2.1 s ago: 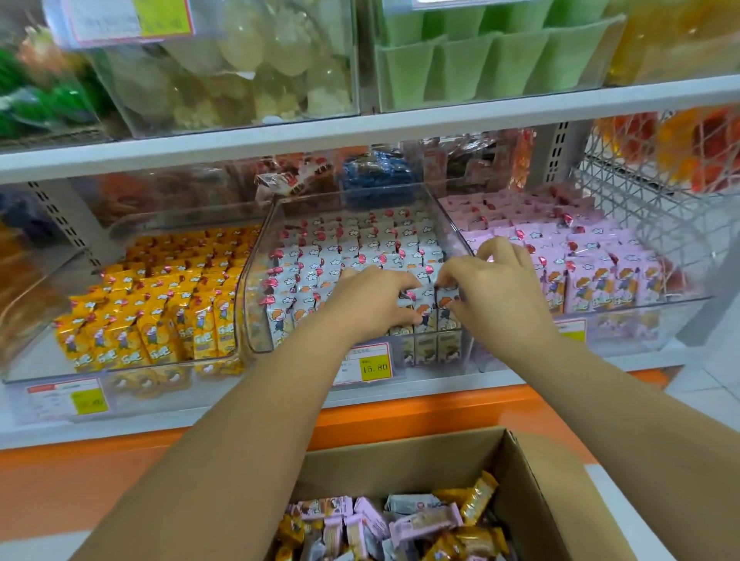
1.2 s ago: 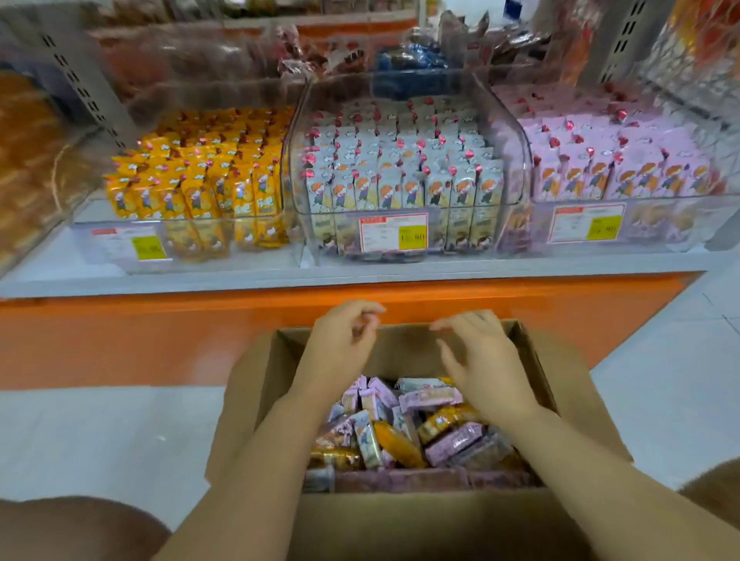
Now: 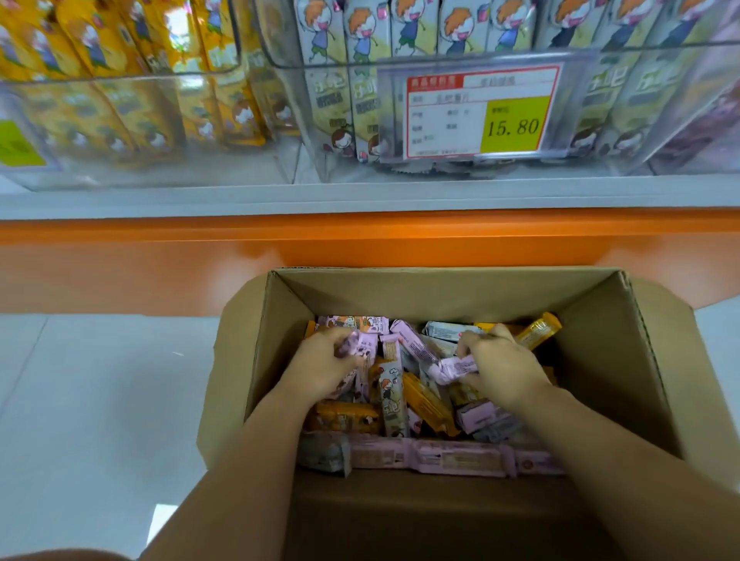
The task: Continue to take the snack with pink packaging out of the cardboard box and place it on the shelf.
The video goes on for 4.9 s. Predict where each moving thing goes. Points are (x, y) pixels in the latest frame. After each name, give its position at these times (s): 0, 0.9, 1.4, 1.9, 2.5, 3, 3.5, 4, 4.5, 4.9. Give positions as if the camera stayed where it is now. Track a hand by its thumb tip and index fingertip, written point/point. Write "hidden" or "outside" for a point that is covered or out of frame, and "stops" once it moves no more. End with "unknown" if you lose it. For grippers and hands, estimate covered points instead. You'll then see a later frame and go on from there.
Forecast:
pink snack packet: (356, 353) (441, 298) (595, 4) hidden outside outside outside outside hidden hidden
pink snack packet: (453, 369) (615, 251) outside hidden outside outside outside outside hidden hidden
left hand: (363, 355)/(358, 329) (471, 326)/(501, 208) (618, 67)/outside unknown
right hand: (463, 368)/(461, 347) (559, 312)/(641, 204) unknown

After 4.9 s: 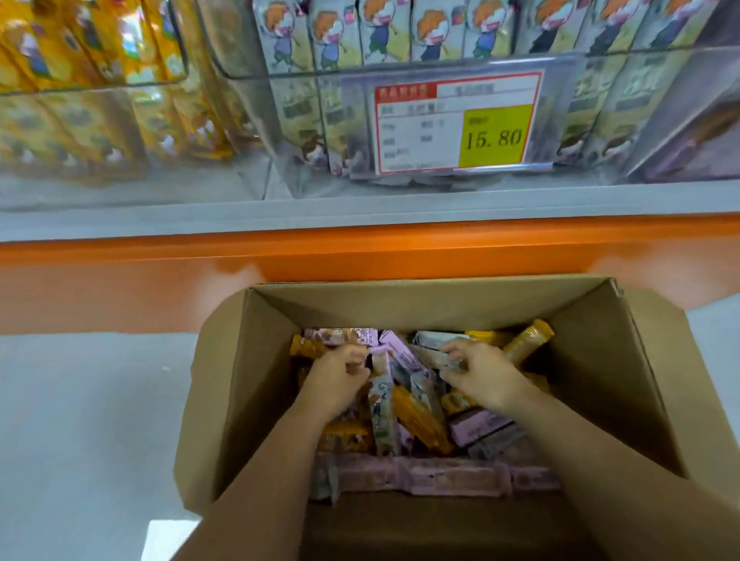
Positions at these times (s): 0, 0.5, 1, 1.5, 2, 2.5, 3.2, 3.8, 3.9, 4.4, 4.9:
pink snack packet: (359, 365) (359, 365) (380, 366) (416, 366) (409, 325) (470, 263) outside outside outside outside outside
pink snack packet: (400, 352) (400, 352) (416, 359) (466, 358) (509, 345) (738, 381) hidden outside outside outside outside
left hand: (366, 365)/(369, 349) (368, 365)/(363, 339) (384, 365)/(373, 337) (428, 375)/(426, 362) (438, 341)/(449, 352) (419, 297)/(517, 170) unknown
right hand: (438, 364)/(437, 341) (392, 375)/(398, 348) (404, 391)/(409, 372) (445, 372)/(453, 352) (521, 316)/(548, 343) outside/(737, 220) unknown

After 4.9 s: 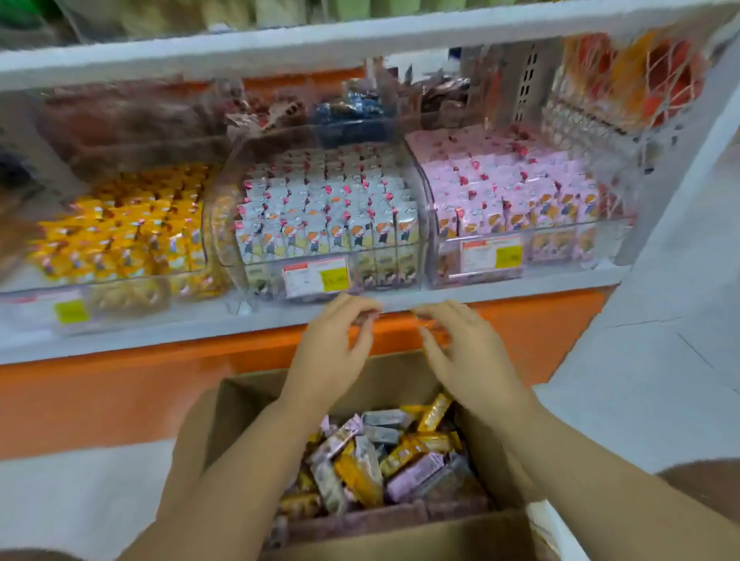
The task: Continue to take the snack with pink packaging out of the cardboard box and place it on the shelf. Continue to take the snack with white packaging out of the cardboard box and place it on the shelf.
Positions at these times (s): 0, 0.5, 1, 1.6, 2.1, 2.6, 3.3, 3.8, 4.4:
pink snack packet: (300, 420) (300, 420) (300, 420) (303, 418) (304, 417) (302, 402) (326, 360) (375, 261) (590, 143)
pink snack packet: (336, 440) (336, 440) (336, 440) (336, 440) (334, 422) (351, 409) (349, 344) (412, 250) (641, 149)
left hand: (368, 319)/(383, 306) (297, 418)/(299, 407) (302, 431)/(303, 408) (308, 421)/(306, 409) (304, 423)/(303, 427) (307, 394)/(292, 406) (333, 353)/(298, 328) (389, 243)/(346, 201) (604, 154)/(599, 96)
right hand: (424, 331)/(412, 312) (378, 411)/(375, 383) (346, 441)/(338, 409) (352, 446)/(348, 431) (348, 421)/(346, 413) (356, 406)/(355, 392) (370, 360)/(365, 327) (414, 253)/(421, 232) (623, 149)/(632, 112)

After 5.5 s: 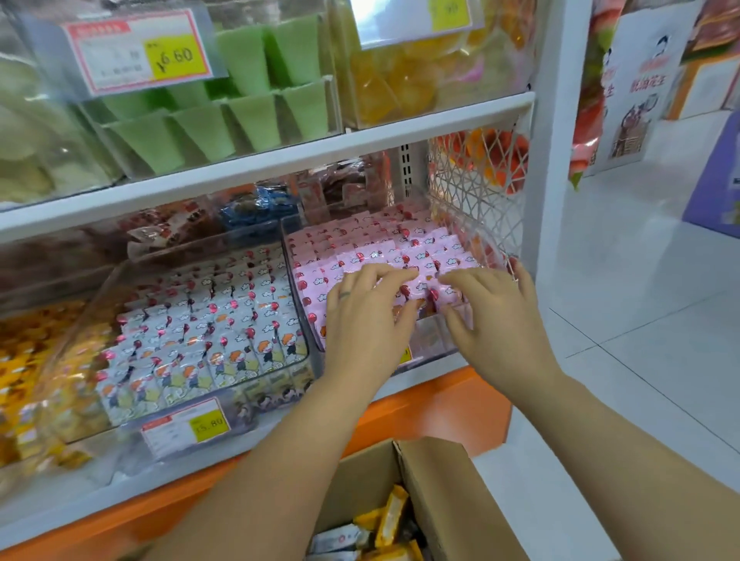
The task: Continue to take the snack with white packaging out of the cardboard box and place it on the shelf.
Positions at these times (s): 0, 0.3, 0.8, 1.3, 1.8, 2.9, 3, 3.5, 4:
pink snack packet: (414, 295) (390, 321) hidden hidden hidden hidden hidden hidden hidden
pink snack packet: (447, 296) (416, 312) hidden hidden hidden hidden hidden hidden hidden
white snack packet: outside outside outside outside outside outside outside (52, 517) (80, 399)
white snack packet: outside outside outside outside outside (311, 542) (307, 533) (195, 461) (163, 366)
left hand: (413, 293)/(415, 264) (351, 379)/(363, 349) (247, 554)/(260, 524) outside/(318, 551) outside (253, 555)/(257, 523) (245, 545)/(251, 511) (78, 475)/(49, 436) (74, 385)/(65, 348)
right hand: (446, 302)/(437, 281) (402, 380)/(396, 349) (355, 530)/(347, 495) outside outside (305, 536)/(272, 518) (305, 512)/(267, 529) (110, 498)/(118, 490) (110, 386)/(104, 334)

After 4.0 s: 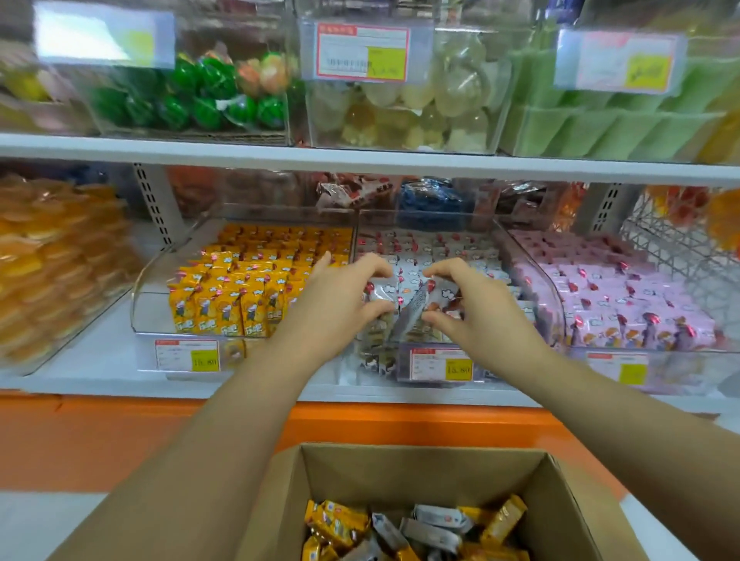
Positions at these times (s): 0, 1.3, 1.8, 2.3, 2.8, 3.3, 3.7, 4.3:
white snack packet: (379, 310) (369, 341) (369, 341) (369, 341) (369, 341) (369, 341) hidden hidden
white snack packet: (419, 308) (394, 338) (394, 338) (394, 338) (394, 338) (394, 338) hidden hidden
white snack packet: outside outside outside (364, 554) (372, 521) (430, 456) (439, 380) (399, 372)
white snack packet: (442, 517) (442, 517) (442, 517) (442, 517) (441, 499) (512, 395) (492, 345) (487, 338)
white snack packet: (430, 536) (430, 536) (430, 536) (430, 536) (439, 524) (506, 428) (476, 373) (442, 374)
left hand: (396, 298)/(390, 267) (359, 402)/(377, 386) (356, 505)/(362, 493) (365, 560)/(362, 543) (376, 519)/(373, 476) (425, 460)/(438, 424) (431, 383)/(434, 344) (417, 372)/(420, 334)
right hand: (420, 309)/(421, 267) (443, 413)/(425, 399) (469, 530)/(464, 510) (439, 540)/(443, 492) (451, 532)/(447, 489) (538, 452)/(519, 376) (501, 410)/(521, 338) (498, 369)/(502, 330)

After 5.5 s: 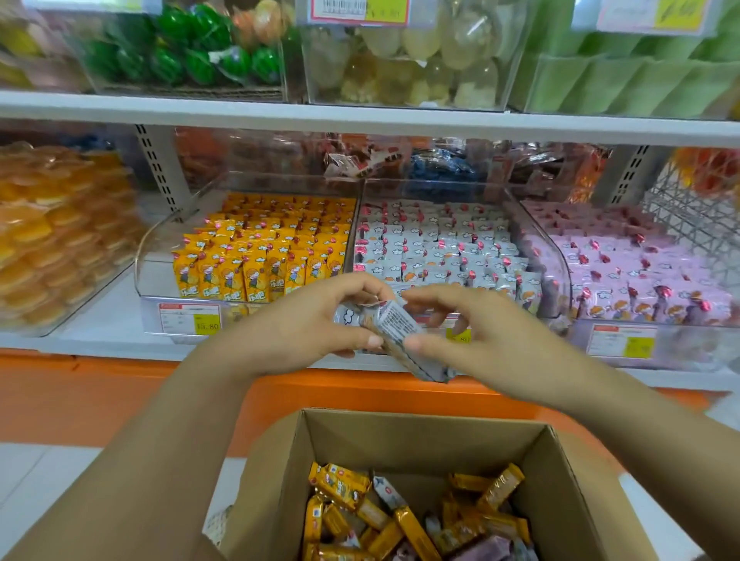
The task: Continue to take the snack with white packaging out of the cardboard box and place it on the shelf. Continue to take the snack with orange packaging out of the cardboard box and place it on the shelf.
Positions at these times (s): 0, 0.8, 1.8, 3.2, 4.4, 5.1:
white snack packet: (353, 315) (446, 265) (422, 295) (409, 310) stops
white snack packet: hidden (570, 247) (455, 295) (437, 307) stops
white snack packet: (410, 341) (536, 290) (476, 305) (466, 309) stops
orange snack packet: (416, 534) (416, 534) (416, 534) (416, 534) (422, 533) (436, 482)
orange snack packet: (458, 534) (458, 534) (458, 534) (458, 534) (459, 555) (473, 502)
left hand: (382, 337)/(399, 305) (461, 259)/(463, 236) (448, 286)/(451, 259) (377, 449)/(385, 430) (426, 535)/(420, 496) (437, 483)/(433, 439)
right hand: (399, 333)/(386, 287) (534, 253)/(564, 210) (460, 291)/(460, 267) (468, 495)/(470, 459) (463, 552)/(460, 519) (476, 500)/(479, 467)

